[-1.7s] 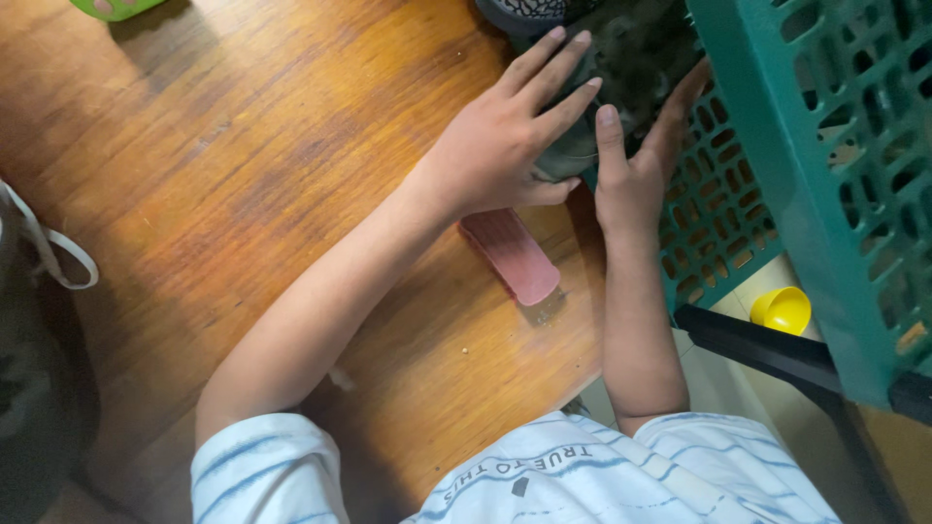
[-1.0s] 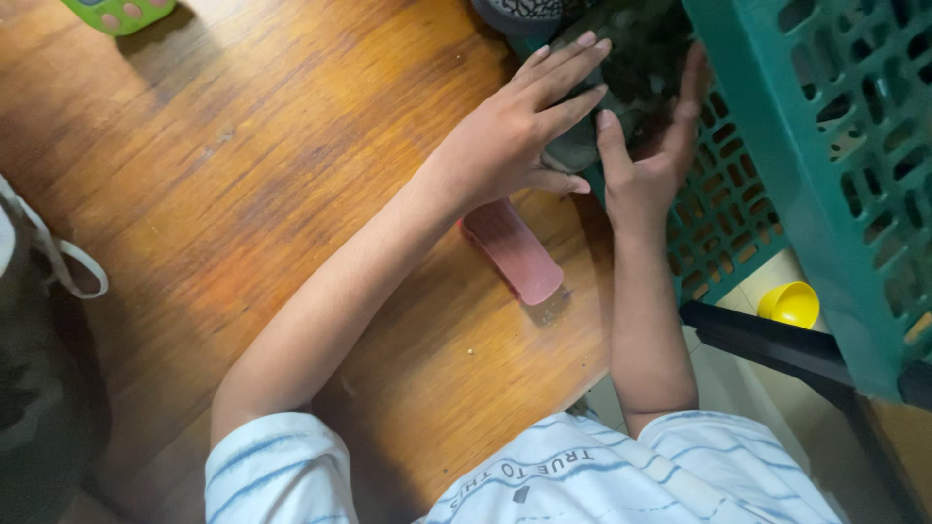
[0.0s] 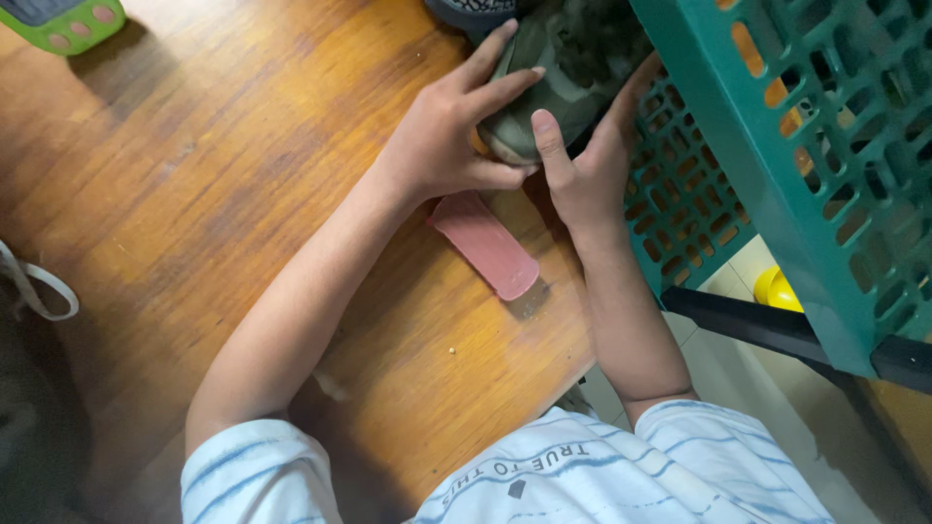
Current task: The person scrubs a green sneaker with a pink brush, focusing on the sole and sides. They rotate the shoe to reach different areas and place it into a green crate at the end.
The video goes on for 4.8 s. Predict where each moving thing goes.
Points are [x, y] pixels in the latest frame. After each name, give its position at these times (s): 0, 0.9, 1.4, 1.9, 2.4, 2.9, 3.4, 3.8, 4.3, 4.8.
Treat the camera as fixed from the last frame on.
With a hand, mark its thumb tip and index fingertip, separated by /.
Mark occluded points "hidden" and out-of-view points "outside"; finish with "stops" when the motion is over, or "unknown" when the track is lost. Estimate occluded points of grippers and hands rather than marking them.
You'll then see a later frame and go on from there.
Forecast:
green camouflage sneaker: [571, 65] [566, 63] [563, 58] [544, 52] [545, 54] [548, 54] [554, 50] [542, 54] stops
pink scrub brush: [486, 246] [486, 246] [486, 246] [486, 246] [486, 246] [486, 246] [486, 246] [486, 246] [486, 246] [378, 306]
left hand: [522, 171]/[540, 71] [507, 159]/[531, 88] [517, 160]/[536, 82] [506, 164]/[508, 40] [501, 153]/[509, 45] [494, 132]/[512, 48] [497, 132]/[513, 44] [496, 142]/[510, 45] [376, 121]/[386, 77] [289, 381]/[267, 330]
right hand: [540, 118]/[652, 59] [550, 123]/[646, 57] [553, 116]/[643, 43] [519, 114]/[547, 49] [515, 116]/[516, 81] [543, 114]/[539, 51] [543, 111]/[537, 50] [524, 102]/[536, 47] [370, 237]/[369, 196] [337, 272]/[322, 257]

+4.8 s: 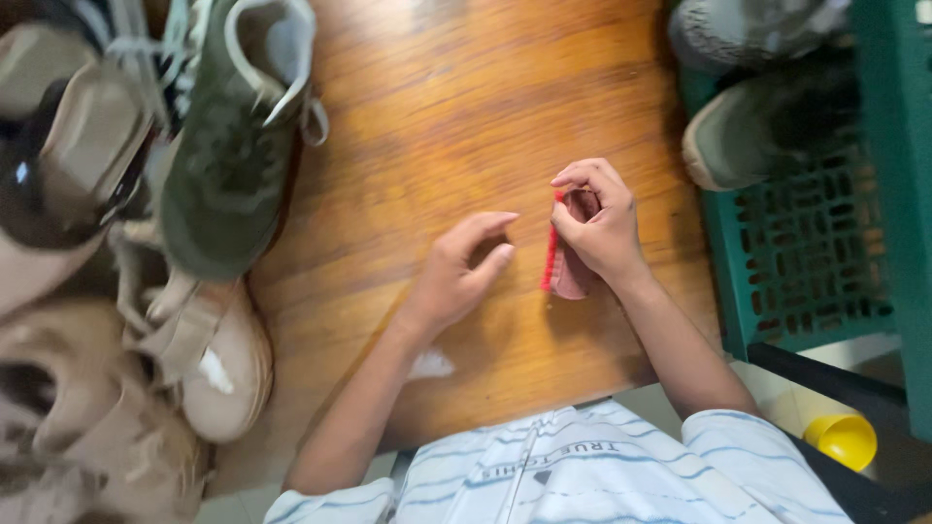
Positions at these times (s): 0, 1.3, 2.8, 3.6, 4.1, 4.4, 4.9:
pink scrub brush: [569, 245] [362, 287] [346, 281] [381, 238] [391, 250] [386, 199] [444, 188]
green camouflage sneaker: [236, 131] [350, 167] [355, 179] [447, 234] [449, 240] [451, 236] [454, 232]
left hand: [510, 252]/[513, 215] [382, 309]/[303, 281] [367, 303]/[284, 283] [407, 265]/[374, 224] [407, 279]/[375, 239] [409, 229]/[372, 189] [459, 217]/[428, 176]
right hand: [560, 206]/[561, 190] [399, 240]/[409, 148] [422, 193]/[366, 159] [481, 260]/[461, 218] [477, 267]/[475, 196] [474, 266]/[476, 194] [482, 261]/[479, 191]

